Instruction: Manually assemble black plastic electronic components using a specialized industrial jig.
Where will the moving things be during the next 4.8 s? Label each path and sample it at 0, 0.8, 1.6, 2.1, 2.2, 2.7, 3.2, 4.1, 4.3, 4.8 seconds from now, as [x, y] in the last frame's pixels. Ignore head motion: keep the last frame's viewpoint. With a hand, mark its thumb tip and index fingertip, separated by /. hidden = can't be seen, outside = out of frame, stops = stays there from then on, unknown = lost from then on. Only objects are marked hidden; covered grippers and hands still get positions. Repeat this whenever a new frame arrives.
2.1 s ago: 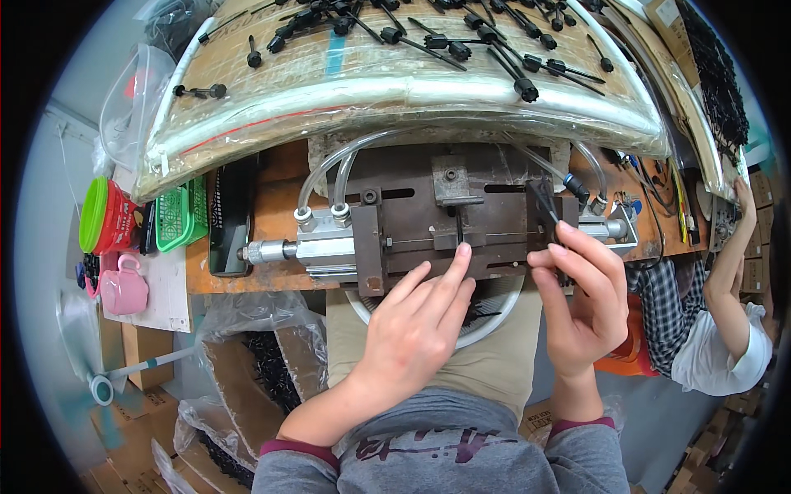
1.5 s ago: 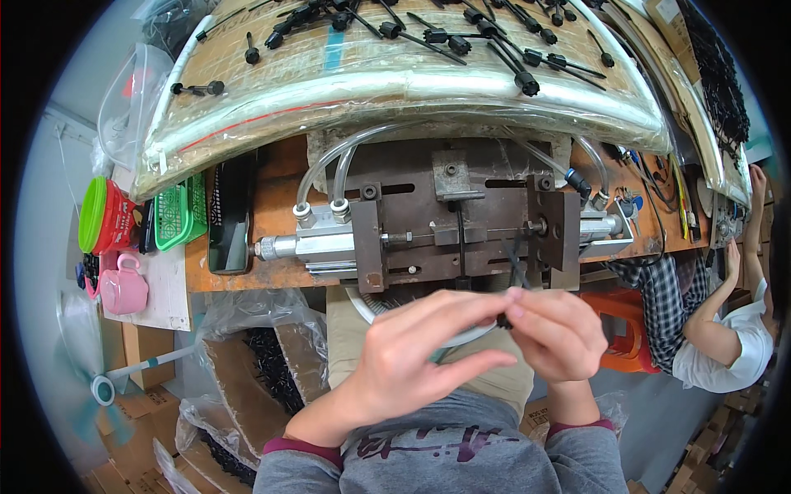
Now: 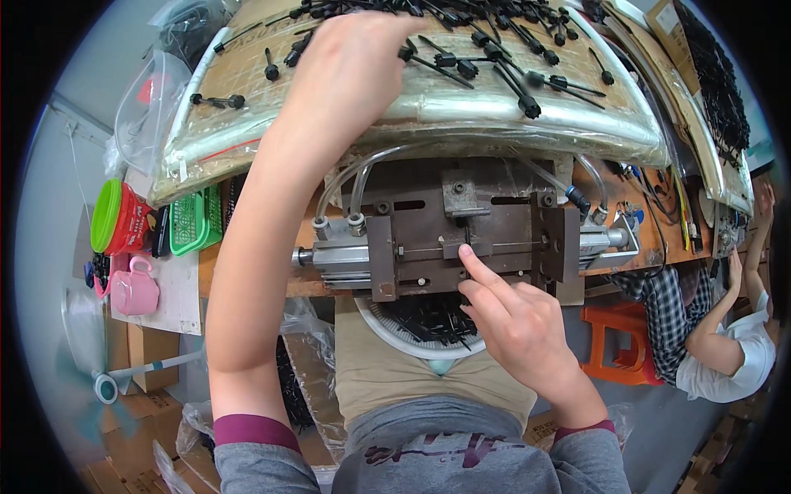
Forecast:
black capped plastic wand: hidden [461, 225] [472, 236] [460, 277] [443, 276] [432, 271] [442, 273] [470, 240] [442, 326] [432, 334]
black capped plastic wand: hidden [476, 58] [536, 25] [571, 249] [577, 259] [492, 274] [469, 238] hidden hidden hidden
left hand: [396, 47]/[424, 23] [465, 322]/[466, 288] [478, 310]/[478, 283] [435, 315]/[439, 294] [415, 309]/[418, 292] [421, 342]/[421, 279] [444, 334]/[446, 303] [465, 313]/[469, 295] [428, 373]/[428, 354] [409, 337]/[403, 314]
right hand: [482, 309]/[479, 299] [475, 68]/[467, 43] [526, 43]/[520, 19] [568, 255]/[552, 226] [565, 265]/[566, 229] [491, 330]/[493, 306] [486, 312]/[479, 291] [468, 309]/[467, 298] [458, 289]/[463, 281] [448, 298]/[453, 299]

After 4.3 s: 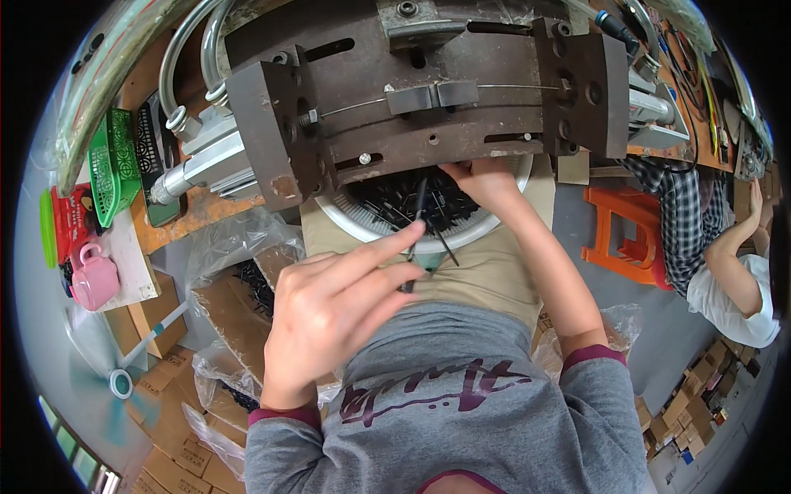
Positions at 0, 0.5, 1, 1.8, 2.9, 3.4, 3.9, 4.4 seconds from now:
black capped plastic wand: [417, 222] [408, 230] [402, 234] [374, 231] [441, 86] [440, 128] hidden hidden
black capped plastic wand: hidden hidden hidden [463, 205] [597, 182] [487, 113] [432, 85] hidden
left hand: [405, 292]/[400, 267] [385, 233]/[373, 205] [400, 243]/[406, 220] [384, 257]/[398, 224] [445, 200]/[450, 161] [428, 239]/[436, 201] unknown
right hand: [440, 164]/[446, 155] [428, 177]/[435, 177] [454, 173]/[458, 168] [461, 214]/[458, 206] [555, 282]/[588, 226] [499, 199]/[503, 166] [475, 203]/[467, 180] unknown

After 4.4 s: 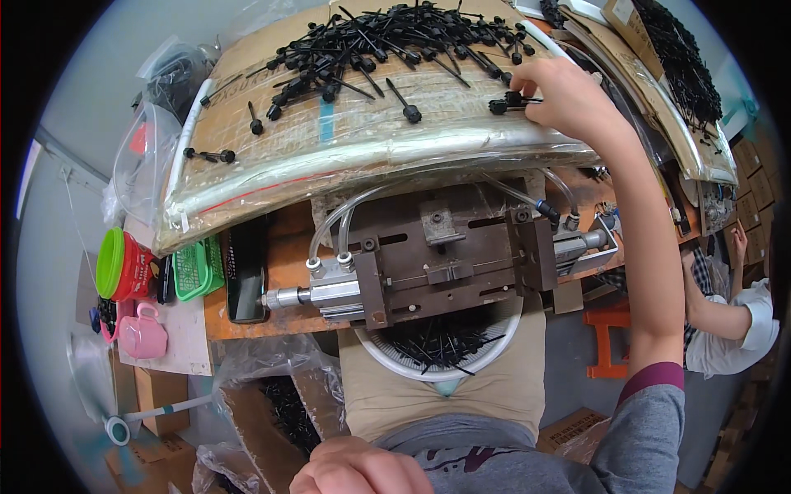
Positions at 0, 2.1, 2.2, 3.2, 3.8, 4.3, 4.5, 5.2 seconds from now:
black capped plastic wand: [404, 104] [423, 130] [420, 183] [436, 262] [438, 285] hidden hidden hidden
small bunch of black wands: hidden hidden hidden [467, 89] [417, 76] [479, 251] [504, 260] [556, 286]
black capped plastic wand: hidden hidden hidden hidden hidden [401, 302] [401, 314] [441, 261]
left hand: outside [433, 178]/[428, 145] [439, 257]/[438, 220] [451, 322]/[445, 311] [442, 351]/[442, 331] [381, 316]/[378, 276] [399, 350]/[396, 327] [446, 326]/[452, 306]
right hand: [540, 101]/[523, 86] [471, 297]/[478, 279] [468, 187]/[487, 170] [476, 102]/[469, 77] [448, 87]/[444, 78] [460, 257]/[453, 249] [484, 263]/[476, 256] [525, 291]/[523, 278]

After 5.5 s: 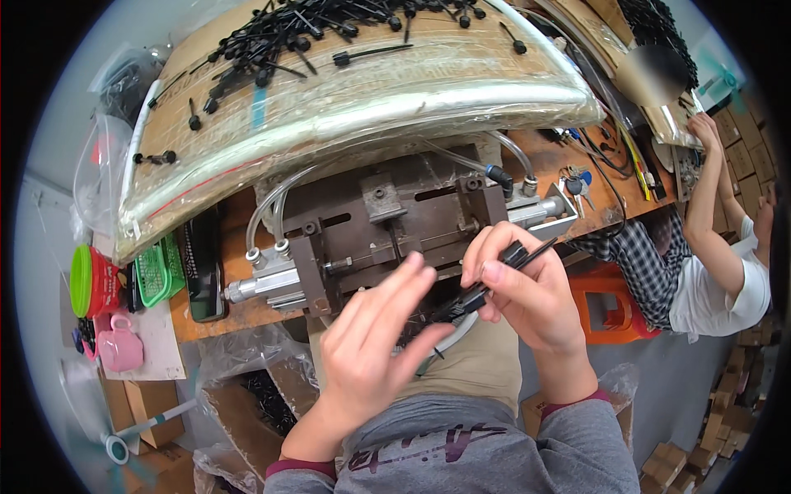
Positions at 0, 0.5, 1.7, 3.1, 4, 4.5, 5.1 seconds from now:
pile of black plastic wands: [309, 25] [309, 25] [309, 25] [309, 25] [330, 61] [335, 81] [344, 93]
small bunch of black wands: [494, 274] [477, 273] [485, 245] hidden hidden hidden hidden
black capped plastic wand: [455, 309] [441, 321] [400, 245] hidden hidden hidden hidden
left hand: [436, 326]/[431, 285] [444, 350]/[451, 323] [416, 305]/[409, 284] [158, 41]/[164, 46] outside [258, 1]/[252, 3] outside/[325, 19]
right hand: [485, 263]/[482, 265] [441, 288]/[437, 291] [468, 291]/[475, 253] [493, 54]/[506, 32] outside outside outside/[328, 18]

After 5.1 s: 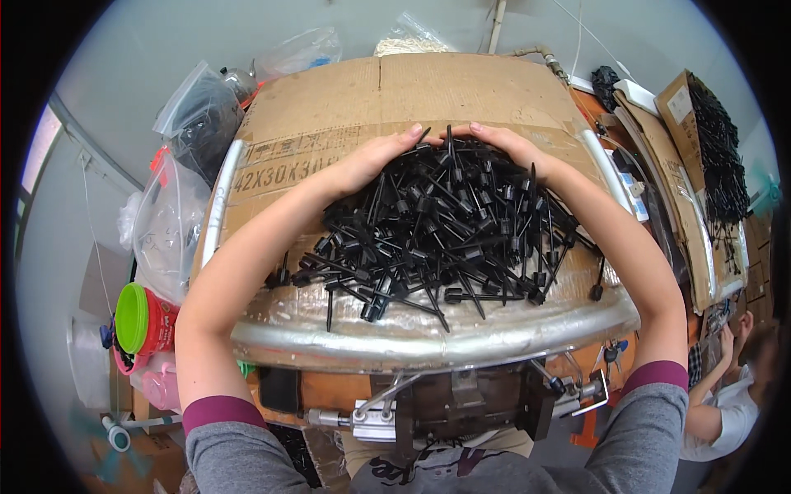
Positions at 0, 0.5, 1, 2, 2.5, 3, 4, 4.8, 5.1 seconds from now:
round white mesh basket: [444, 451] [444, 451] [443, 419] [437, 418] [433, 454] [473, 477] stops
black capped plastic wand: hidden hidden hidden hidden hidden hidden hidden [459, 426] [466, 406]
small bunch of black wands: hidden hidden hidden hidden hidden hidden [574, 244] [561, 214] [542, 214]
left hand: [419, 123]/[441, 147] [313, 235]/[340, 177] [411, 446]/[412, 440] [436, 474]/[434, 464] outside outside outside [458, 459]/[464, 451] [456, 450]/[459, 440]
right hand: [469, 123]/[442, 141] [600, 254]/[561, 199] [479, 452]/[477, 443] [443, 410]/[449, 376] [434, 481]/[427, 469] [532, 394]/[535, 389] [564, 256]/[565, 243] [527, 236]/[558, 203] [521, 241]/[539, 225]

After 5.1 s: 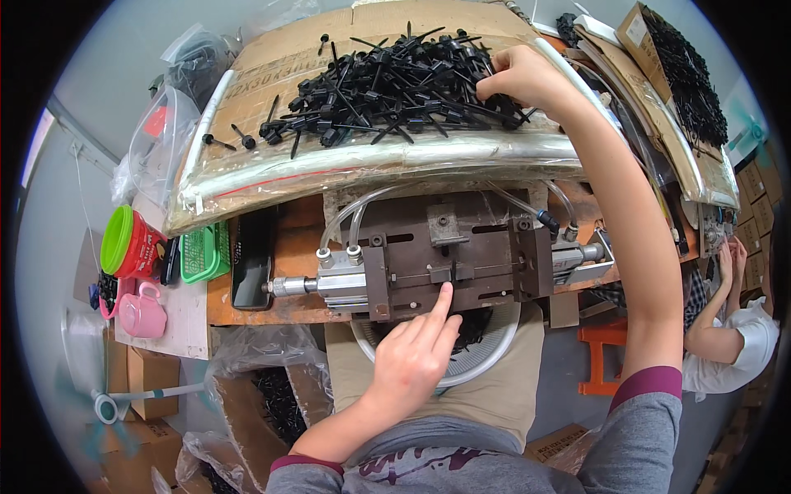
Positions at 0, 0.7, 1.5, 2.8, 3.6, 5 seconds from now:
black capped plastic wand: [452, 278] [451, 261] [454, 277] hidden hidden hidden
small bunch of black wands: [492, 72] [501, 86] [555, 56] [528, 286] [522, 316] [516, 253]
black capped plastic wand: hidden hidden hidden [495, 333] [451, 272] [453, 287]
black capped plastic wand: hidden hidden hidden hidden [512, 332] [479, 289]
left hand: [448, 341]/[450, 321] [453, 328]/[452, 305] [462, 345]/[461, 313] [483, 365]/[484, 329] [468, 343]/[465, 315] [470, 348]/[472, 324]
right hand: [476, 93]/[494, 87] [502, 97]/[511, 85] [554, 49]/[541, 48] [531, 281]/[518, 284] [519, 312]/[515, 287] [498, 298]/[504, 277]

